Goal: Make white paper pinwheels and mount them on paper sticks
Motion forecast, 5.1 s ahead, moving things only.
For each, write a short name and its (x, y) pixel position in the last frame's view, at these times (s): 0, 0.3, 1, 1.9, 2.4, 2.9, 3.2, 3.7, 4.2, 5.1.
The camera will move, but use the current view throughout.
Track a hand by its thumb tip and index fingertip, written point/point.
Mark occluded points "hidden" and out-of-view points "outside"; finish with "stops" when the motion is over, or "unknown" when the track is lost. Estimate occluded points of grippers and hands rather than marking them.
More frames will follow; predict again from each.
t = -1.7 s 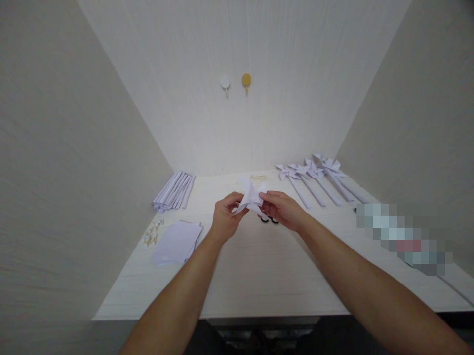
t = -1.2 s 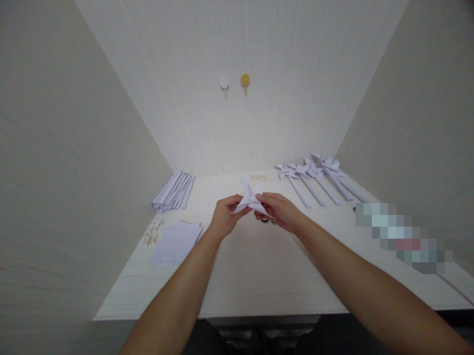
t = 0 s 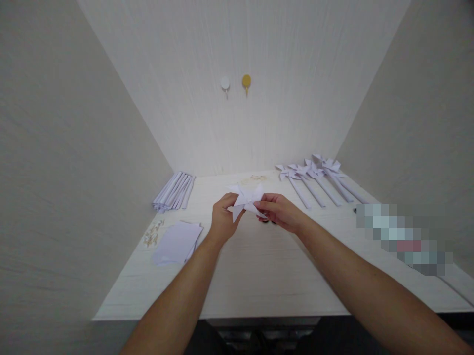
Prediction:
left hand: (254, 207)/(249, 206) (253, 206)/(251, 207) (240, 200)/(241, 201) (246, 203)/(245, 203) (246, 203)/(247, 204) (246, 204)/(249, 208) (248, 206)/(250, 209) (247, 208)/(249, 213) (246, 210)/(248, 214) (249, 207)/(250, 211)
right hand: (252, 204)/(260, 208) (256, 196)/(262, 205) (255, 193)/(255, 201) (252, 202)/(258, 210) (256, 195)/(260, 195) (253, 204)/(254, 204) (253, 204)/(253, 207) (253, 209)/(254, 211) stops

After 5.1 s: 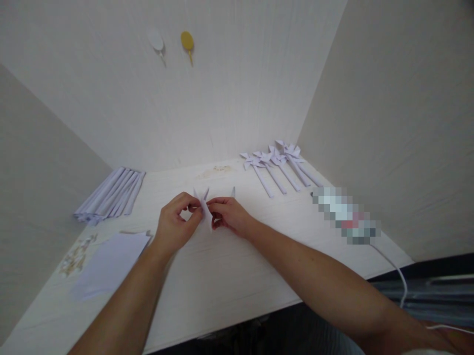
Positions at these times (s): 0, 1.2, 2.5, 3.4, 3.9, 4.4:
white paper pinwheel head: (204, 207) (202, 211) (202, 205) (212, 185) stops
white rolled paper stick: hidden hidden (155, 192) (189, 191) (192, 194) (191, 196)
left hand: (199, 208)/(200, 212) (135, 209)/(138, 209) (172, 201)/(168, 198) (188, 198)/(195, 190) (190, 199)/(196, 192) (191, 200)/(198, 194)
right hand: (203, 210)/(203, 210) (201, 213)/(204, 215) (201, 207)/(207, 210) (210, 185)/(217, 190) stops

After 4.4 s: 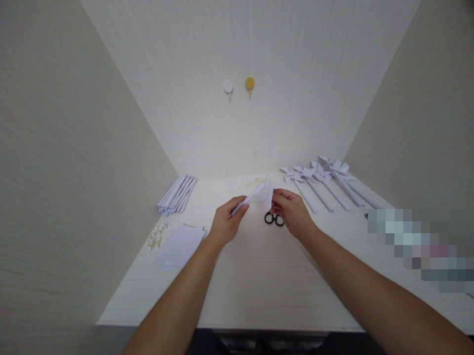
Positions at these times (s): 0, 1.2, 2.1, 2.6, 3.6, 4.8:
white paper pinwheel head: (265, 193) (266, 198) (221, 171) (227, 173) (225, 175) hidden
white rolled paper stick: (246, 201) (248, 203) (239, 207) (242, 210) (239, 211) hidden
left hand: (247, 205)/(251, 200) (249, 207)/(252, 200) (236, 193)/(236, 193) (240, 195)/(240, 195) (234, 196)/(238, 200) (254, 214)/(253, 208)
right hand: (267, 194)/(269, 200) (267, 196)/(267, 199) (243, 228)/(247, 231) stops

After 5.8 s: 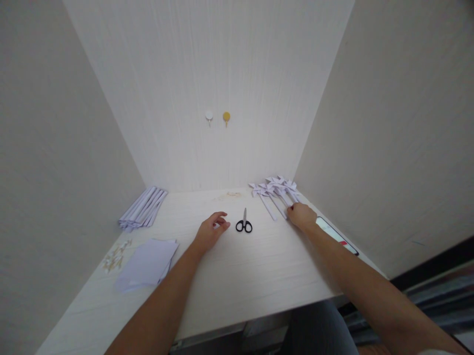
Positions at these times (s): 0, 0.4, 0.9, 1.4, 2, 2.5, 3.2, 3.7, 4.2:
square white paper sheet: (147, 264) (147, 264) (147, 264) (147, 264) (147, 264) (147, 264) (166, 263) stops
left hand: (228, 223)/(227, 217) (229, 224)/(228, 219) (228, 222)/(227, 218) (226, 225)/(227, 222) (190, 243)/(187, 242) (172, 261)/(167, 264) (173, 262)/(165, 268) (173, 264)/(164, 269) (170, 264)/(162, 267)

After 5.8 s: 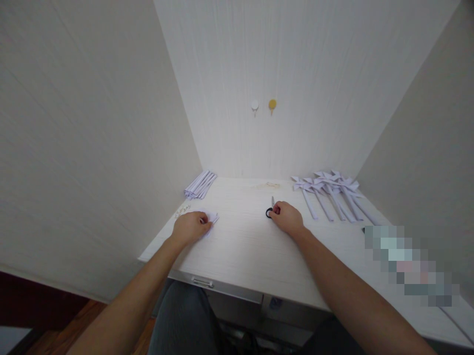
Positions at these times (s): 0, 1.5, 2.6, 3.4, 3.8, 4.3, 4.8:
square white paper sheet: (207, 222) (241, 104) (247, 150) (250, 142) (250, 134) (252, 130) (252, 131)
left hand: (210, 223)/(206, 225) (218, 147)/(222, 127) (257, 152)/(261, 155) (260, 147)/(263, 155) (256, 144)/(259, 147) (252, 140)/(255, 143) (253, 142)/(255, 143)
right hand: (270, 212)/(273, 209) (276, 143)/(276, 137) (274, 151)/(274, 154) (276, 150)/(278, 149) (279, 141)/(291, 127) (284, 136)/(286, 133) (284, 137)/(287, 133)

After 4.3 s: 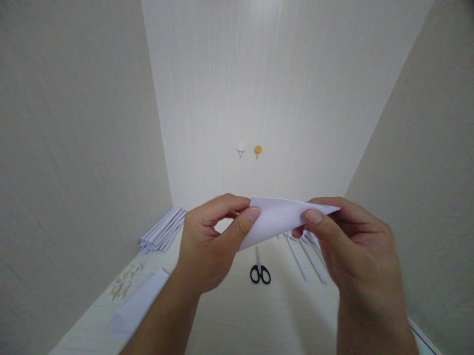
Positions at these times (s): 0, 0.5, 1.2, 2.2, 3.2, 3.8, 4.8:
square white paper sheet: (276, 219) (275, 218) (271, 217) (276, 228) (275, 219) (269, 219) (283, 203)
left hand: (257, 210)/(260, 212) (256, 211)/(259, 213) (252, 209)/(255, 210) (266, 227)/(267, 234) (259, 211)/(246, 207) (262, 206)/(264, 213) (281, 239)/(275, 255)
right hand: (302, 212)/(302, 206) (301, 212)/(304, 207) (305, 210)/(299, 216) (279, 225)/(279, 228) (289, 217)/(289, 213) (276, 220)/(275, 222) (289, 205)/(293, 215)

